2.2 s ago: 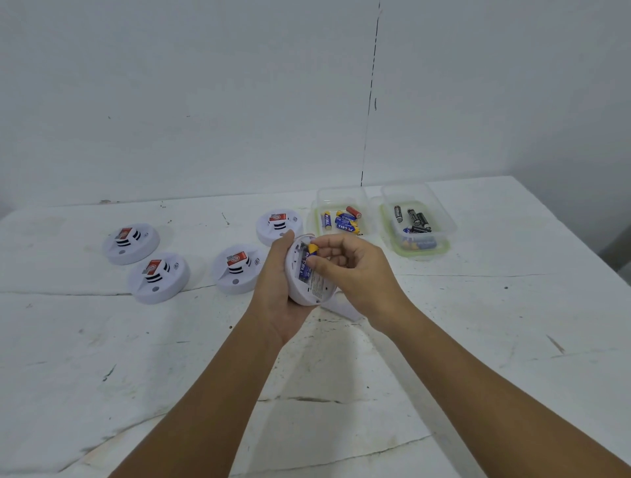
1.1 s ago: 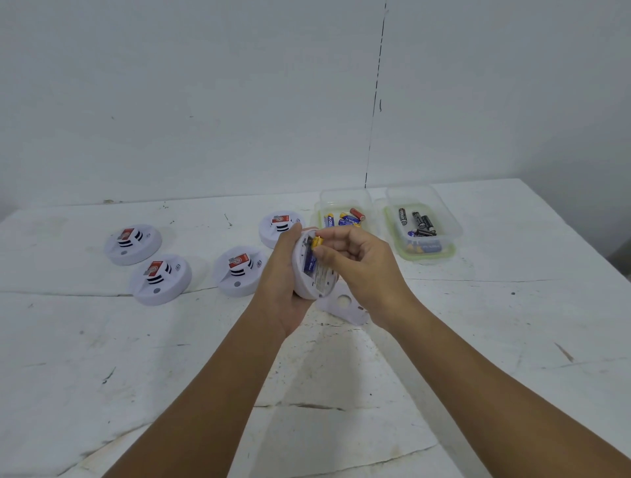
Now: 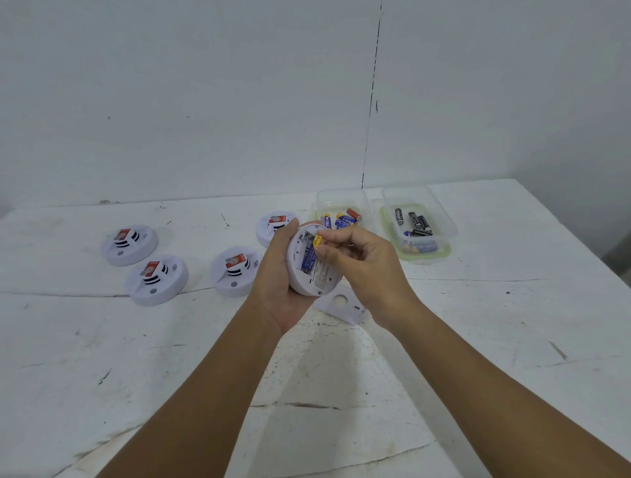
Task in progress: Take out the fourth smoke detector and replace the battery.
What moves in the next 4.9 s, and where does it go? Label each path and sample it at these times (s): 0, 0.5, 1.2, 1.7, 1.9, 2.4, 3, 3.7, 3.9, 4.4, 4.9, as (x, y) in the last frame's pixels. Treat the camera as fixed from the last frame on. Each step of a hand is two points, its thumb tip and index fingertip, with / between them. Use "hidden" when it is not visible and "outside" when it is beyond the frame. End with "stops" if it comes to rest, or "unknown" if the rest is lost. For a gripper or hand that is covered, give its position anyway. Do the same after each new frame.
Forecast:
white round smoke detector: (314, 259) (316, 257) (308, 251) (305, 246) (301, 236) (286, 237) (289, 243) (290, 264) (292, 269) (289, 269) (288, 263)
blue and yellow battery: (312, 253) (314, 251) (306, 246) (302, 240) (297, 231) (281, 232) (286, 238) (283, 262) (286, 271) (288, 252) (288, 246)
blue and yellow battery: (326, 221) (326, 221) (326, 221) (326, 221) (326, 221) (326, 221) (327, 212) (288, 244) (290, 252) (287, 261) (283, 255)
left hand: (297, 223)/(326, 225) (301, 221)/(330, 224) (298, 215)/(320, 224) (296, 211)/(314, 223) (289, 204)/(311, 213) (271, 204)/(293, 210) (276, 208)/(294, 216) (278, 229)/(306, 233) (278, 233)/(307, 237) (275, 234)/(306, 241) (274, 227)/(302, 229)
right hand: (320, 249)/(319, 237) (324, 248)/(320, 236) (313, 246)/(311, 231) (305, 244)/(304, 229) (306, 229)/(301, 216) (331, 225)/(328, 212) (327, 222)/(336, 202) (281, 263)/(299, 231) (285, 265)/(296, 242) (287, 271)/(298, 268) (293, 265)/(293, 269)

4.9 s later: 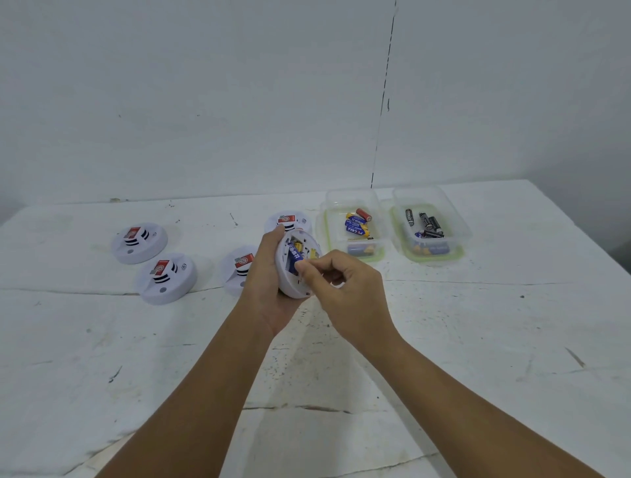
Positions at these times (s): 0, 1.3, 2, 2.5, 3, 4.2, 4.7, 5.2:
blue and yellow battery: (299, 246) (306, 247) (305, 246) (307, 244) (304, 263) (300, 249) (297, 246) (290, 264)
left hand: (285, 227)/(313, 229) (293, 221)/(317, 227) (292, 221)/(326, 225) (293, 220)/(325, 224) (295, 220)/(326, 227) (291, 225)/(318, 228) (288, 224)/(315, 228) (288, 233)/(316, 236)
right hand: (304, 266)/(304, 270) (304, 268)/(309, 238) (302, 273)/(308, 243) (301, 271)/(304, 244) (296, 270)/(294, 242) (291, 272)/(296, 251) (290, 267)/(293, 245) (290, 272)/(296, 253)

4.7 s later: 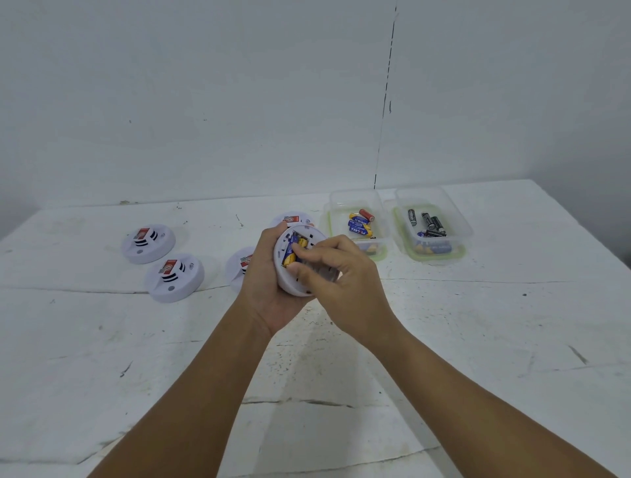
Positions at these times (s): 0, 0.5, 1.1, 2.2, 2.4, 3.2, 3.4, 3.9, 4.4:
white round smoke detector: (302, 261) (301, 268) (289, 287) (295, 278) (292, 277) (285, 277) (285, 273) (285, 272) (290, 268)
blue and yellow battery: (301, 245) (294, 262) (285, 282) hidden hidden hidden hidden hidden hidden
blue and yellow battery: (291, 253) (294, 256) (280, 279) hidden hidden hidden hidden hidden hidden
white plastic mounting plate: hidden hidden (347, 305) (300, 277) (296, 275) (289, 274) (289, 270) (289, 268) (296, 265)
left hand: (291, 224)/(318, 227) (292, 232)/(319, 236) (277, 254)/(299, 251) (277, 240)/(313, 245) (276, 239)/(309, 243) (275, 240)/(306, 240) (276, 234)/(302, 239) (275, 233)/(302, 238) (280, 227)/(307, 232)
right hand: (293, 265)/(297, 244) (294, 270)/(300, 252) (330, 285)/(340, 273) (286, 293)/(288, 258) (285, 290)/(282, 257) (280, 289)/(275, 259) (282, 285)/(285, 251) (278, 284)/(285, 242) (286, 282)/(294, 242)

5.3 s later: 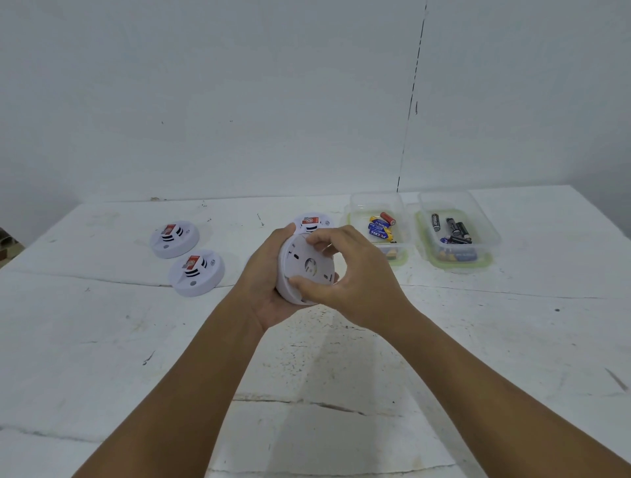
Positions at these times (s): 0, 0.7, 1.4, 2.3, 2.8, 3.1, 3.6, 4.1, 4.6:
white round smoke detector: (306, 269) (301, 272) (302, 260) (321, 295) (341, 286) (333, 298) stops
left hand: (299, 229)/(326, 235) (295, 230)/(318, 241) (294, 214)/(313, 227) (319, 262)/(324, 259) (318, 275)/(319, 274) (307, 281)/(318, 267) (304, 291)/(310, 270) (308, 289)/(315, 266) (308, 289)/(315, 268)
right hand: (294, 281)/(308, 243) (288, 281)/(305, 245) (313, 252)/(307, 236) (343, 278)/(336, 265) (344, 286)/(363, 266) (339, 310)/(347, 270) (336, 320)/(350, 265) (341, 326)/(346, 272) (339, 328)/(343, 273)

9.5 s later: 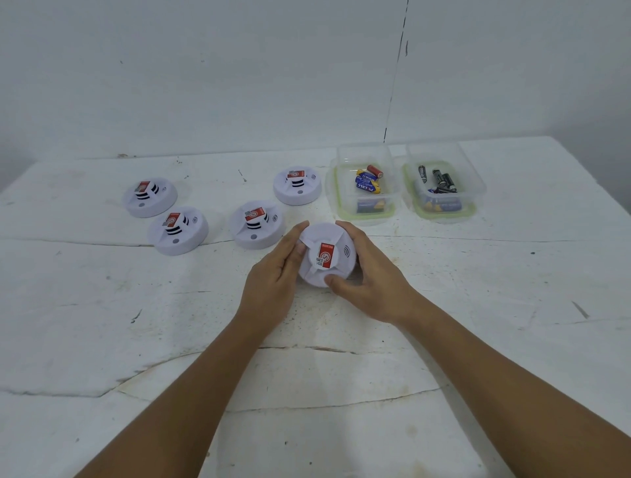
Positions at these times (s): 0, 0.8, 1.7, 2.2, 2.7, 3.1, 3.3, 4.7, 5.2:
white round smoke detector: (325, 255) (326, 255) (326, 256) (326, 255) (326, 256) (326, 256) (326, 256) (327, 256) (294, 230)
left hand: (298, 244)/(305, 221) (299, 244)/(305, 222) (298, 243)/(305, 223) (298, 244)/(305, 223) (298, 244)/(303, 224) (298, 244)/(304, 223) (298, 244)/(305, 224) (299, 244)/(305, 223) (260, 217)/(273, 203)
right hand: (326, 277)/(335, 224) (327, 279)/(334, 226) (341, 274)/(332, 229) (339, 277)/(332, 227) (337, 280)/(331, 228) (336, 279)/(332, 229) (337, 280)/(333, 227) (335, 279)/(332, 229) (305, 250)/(307, 205)

